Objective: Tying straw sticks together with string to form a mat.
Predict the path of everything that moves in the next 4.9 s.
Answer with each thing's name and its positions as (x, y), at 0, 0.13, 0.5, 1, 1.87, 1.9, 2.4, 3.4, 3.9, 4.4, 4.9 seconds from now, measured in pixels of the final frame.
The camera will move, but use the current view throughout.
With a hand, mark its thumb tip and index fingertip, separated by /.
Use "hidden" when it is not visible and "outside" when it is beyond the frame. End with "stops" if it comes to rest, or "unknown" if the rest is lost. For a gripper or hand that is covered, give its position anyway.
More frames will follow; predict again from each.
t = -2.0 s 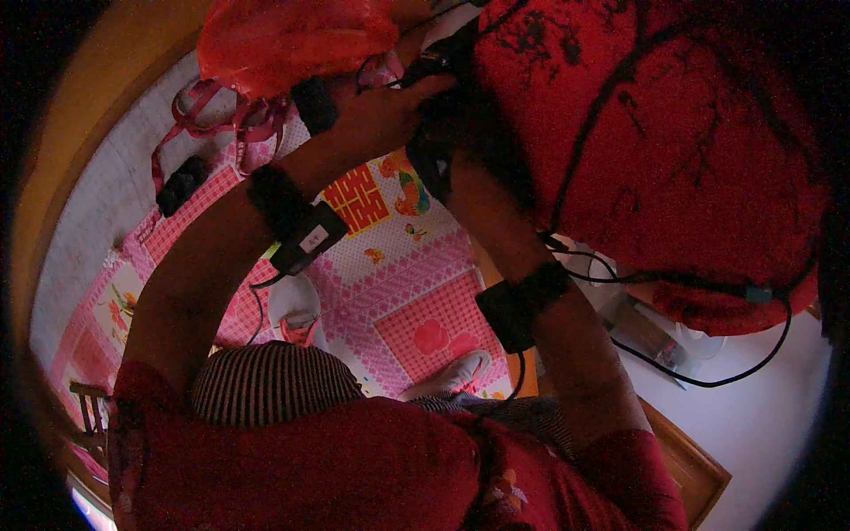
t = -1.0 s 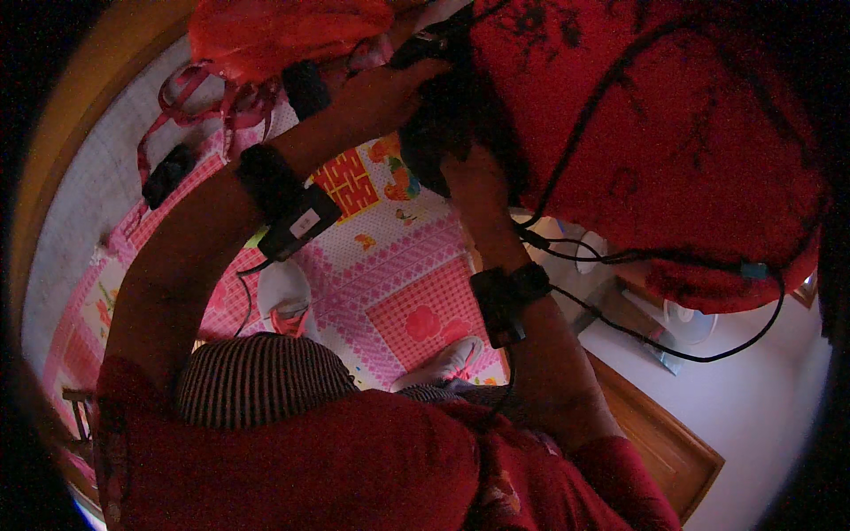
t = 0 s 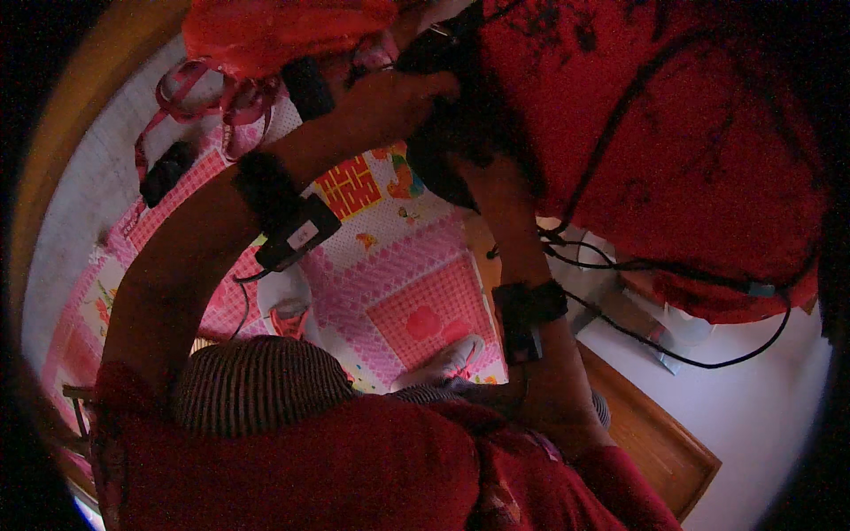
black electronic box with white label: hidden hidden hidden (482, 165) (478, 162) (478, 161) (488, 179) (476, 200) (497, 215) (497, 212) (478, 189)
black cable with metal plug: hidden hidden hidden hidden hidden hidden hidden hidden (419, 110) (450, 116) hidden
left hand: (424, 104)/(450, 92) (425, 107)/(449, 98) (434, 134)/(435, 108) (452, 125)/(462, 109) (426, 140)/(444, 118) (429, 138)/(444, 117) (443, 133)/(475, 117) (436, 165)/(439, 158) (437, 138)/(453, 128) (439, 121)/(449, 127) (450, 145)/(456, 142)
right hand: (453, 154)/(476, 144) (454, 155)/(476, 145) (450, 158)/(471, 142) (467, 182)/(497, 160) (481, 204)/(500, 180) (480, 205)/(498, 182) (510, 215)/(539, 171) (478, 204)/(506, 146) (483, 226)/(504, 166) (502, 236)/(519, 154) (483, 206)/(510, 139)

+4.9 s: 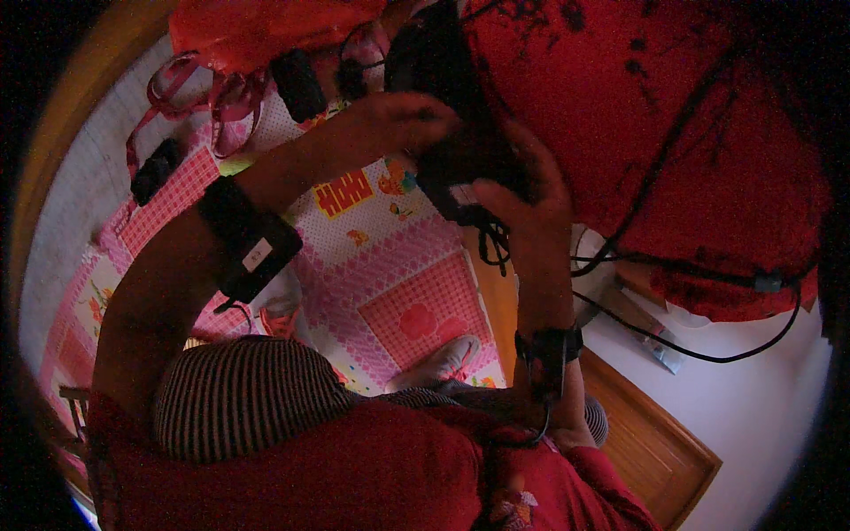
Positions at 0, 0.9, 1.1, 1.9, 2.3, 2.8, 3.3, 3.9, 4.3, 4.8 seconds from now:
black electronic box with white label: (470, 181) (443, 169) (443, 166) (447, 165) (488, 187) (505, 191) (501, 193) (492, 192) stops
left hand: (441, 135)/(448, 133) (425, 116)/(434, 124) (426, 111)/(437, 121) (427, 108)/(435, 115) (425, 101)/(443, 105) (439, 122)/(460, 114) (453, 147)/(471, 141) (454, 154)/(466, 146) (458, 147)/(466, 149) (450, 162)/(463, 152)
right hand: (475, 198)/(503, 129) (435, 205)/(499, 120) (430, 211)/(492, 126) (431, 200)/(506, 131) (478, 225)/(533, 164) (493, 229)/(548, 165) (491, 230)/(536, 168) (486, 227)/(526, 170) (484, 228)/(525, 166) (485, 231)/(521, 164)

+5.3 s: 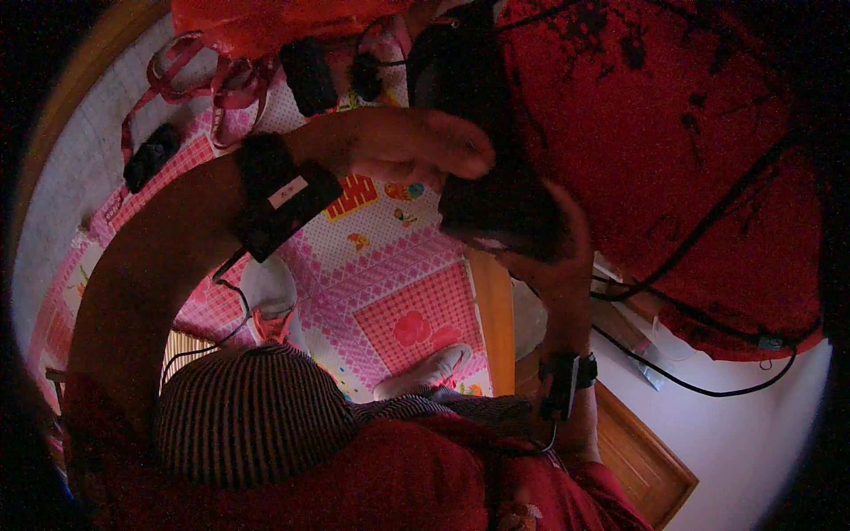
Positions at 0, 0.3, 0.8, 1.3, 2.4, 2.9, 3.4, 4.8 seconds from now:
black electronic box with white label: (502, 218) (500, 216) (499, 217) (501, 212) (505, 199) (511, 197) (523, 198) (510, 216)
left hand: (479, 162)/(485, 165) (480, 173)/(482, 170) (470, 186)/(482, 168) (470, 180)/(475, 164) (453, 127)/(463, 115) (470, 148)/(490, 135) (484, 120)/(497, 120) (472, 178)/(471, 173)
right hand: (494, 259)/(534, 186) (493, 254)/(532, 185) (494, 253)/(535, 185) (492, 251)/(534, 183) (497, 233)/(549, 172) (499, 233)/(554, 173) (511, 231)/(565, 173) (497, 246)/(544, 184)

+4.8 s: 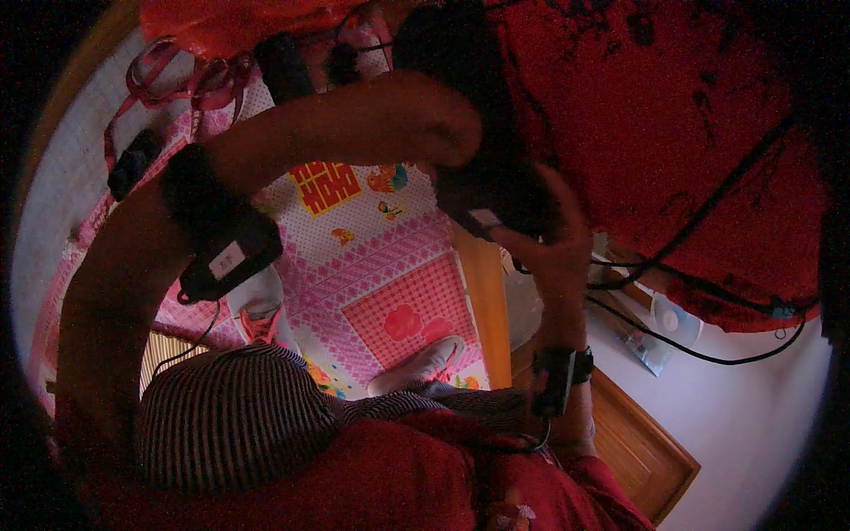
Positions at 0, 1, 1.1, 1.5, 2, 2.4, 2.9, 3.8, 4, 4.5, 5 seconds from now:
black electronic box with white label: (497, 202) (496, 198) (493, 193) (486, 190) (489, 194) (485, 193) (484, 183) (480, 189) (476, 191) (481, 191) (483, 189)
left hand: (454, 164)/(454, 158) (450, 147)/(456, 141) (446, 147)/(453, 142) (437, 146)/(442, 141) (448, 157)/(443, 152) (455, 150)/(457, 144) (434, 148)/(441, 142) (429, 159)/(455, 150) (437, 157)/(469, 139) (441, 159)/(461, 134) (422, 149)/(441, 135)
right hand: (484, 233)/(532, 168) (492, 230)/(535, 163) (486, 226)/(528, 164) (483, 221)/(525, 157) (485, 227)/(523, 167) (484, 220)/(524, 161) (475, 208)/(518, 158) (477, 216)/(516, 159) (474, 222)/(511, 161) (468, 212)/(507, 162) (486, 217)/(516, 155)

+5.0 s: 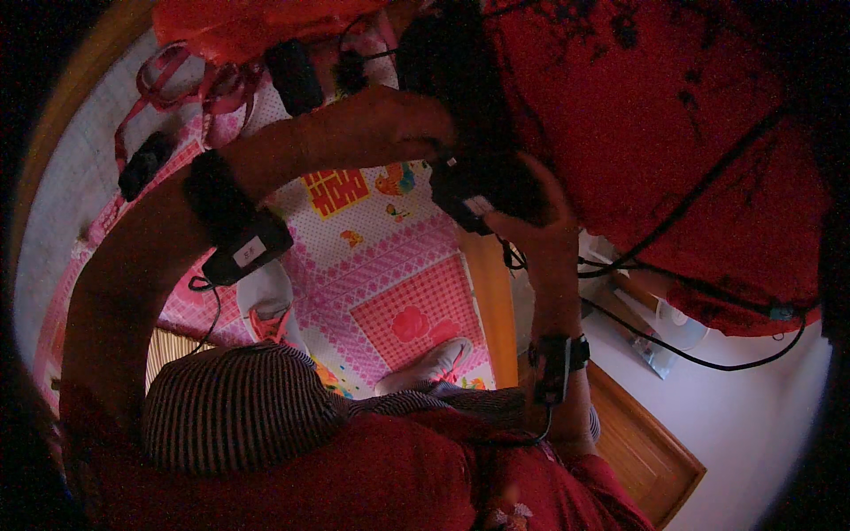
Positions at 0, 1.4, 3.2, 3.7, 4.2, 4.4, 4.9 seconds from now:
black electronic box with white label: (487, 194) (495, 196) (491, 211) (487, 213) (485, 210) (484, 211) (491, 207)
black cable with metal plug: (449, 158) (452, 47) hidden hidden hidden hidden (455, 119)
left hand: (429, 156)/(446, 142) (439, 63)/(463, 59) (432, 181)/(433, 175) (428, 181)/(430, 174) (432, 189)/(436, 179) (432, 185)/(440, 175) (449, 139)/(453, 119)
right hand: (490, 221)/(519, 160) (484, 225)/(531, 170) (489, 233)/(523, 171) (485, 239)/(519, 178) (487, 239)/(517, 177) (488, 236)/(518, 174) (483, 234)/(523, 173)

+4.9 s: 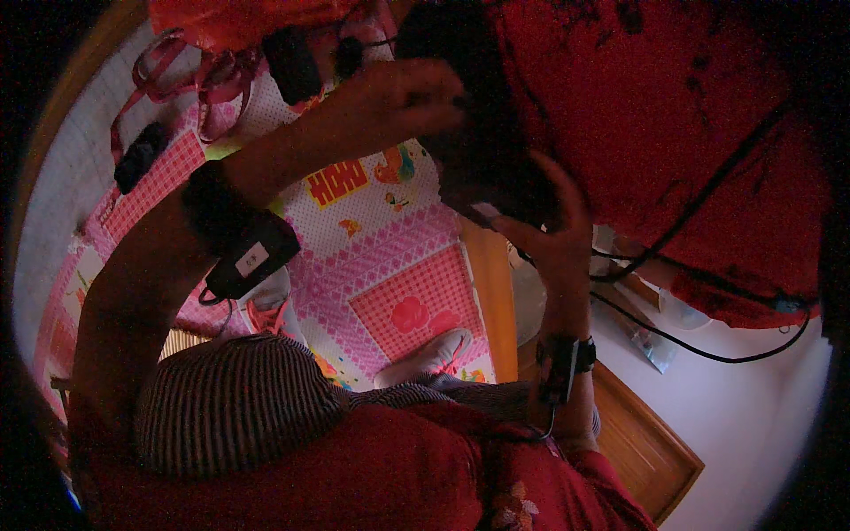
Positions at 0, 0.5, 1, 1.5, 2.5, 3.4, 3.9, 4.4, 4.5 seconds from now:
black electronic box with white label: (497, 194) (504, 193) (508, 197) (513, 201) (505, 201) (492, 203) (495, 202) (495, 193) (496, 195)
black cable with metal plug: (461, 102) (472, 73) (478, 78) (469, 120) (455, 162) hidden hidden (437, 173) (438, 174)
left hand: (454, 122)/(459, 103) (467, 96)/(465, 95) (487, 97)/(494, 92) (464, 116)/(475, 117) (447, 168)/(460, 161) (438, 179)/(448, 169) (447, 174)/(446, 174) (447, 164)/(450, 158) (441, 162)/(445, 154)
right hand: (488, 222)/(530, 160) (494, 221)/(538, 161) (496, 223)/(542, 164) (505, 229)/(551, 170) (498, 231)/(542, 168) (484, 233)/(524, 171) (495, 226)/(526, 167) (494, 217)/(528, 161) (495, 217)/(530, 158)

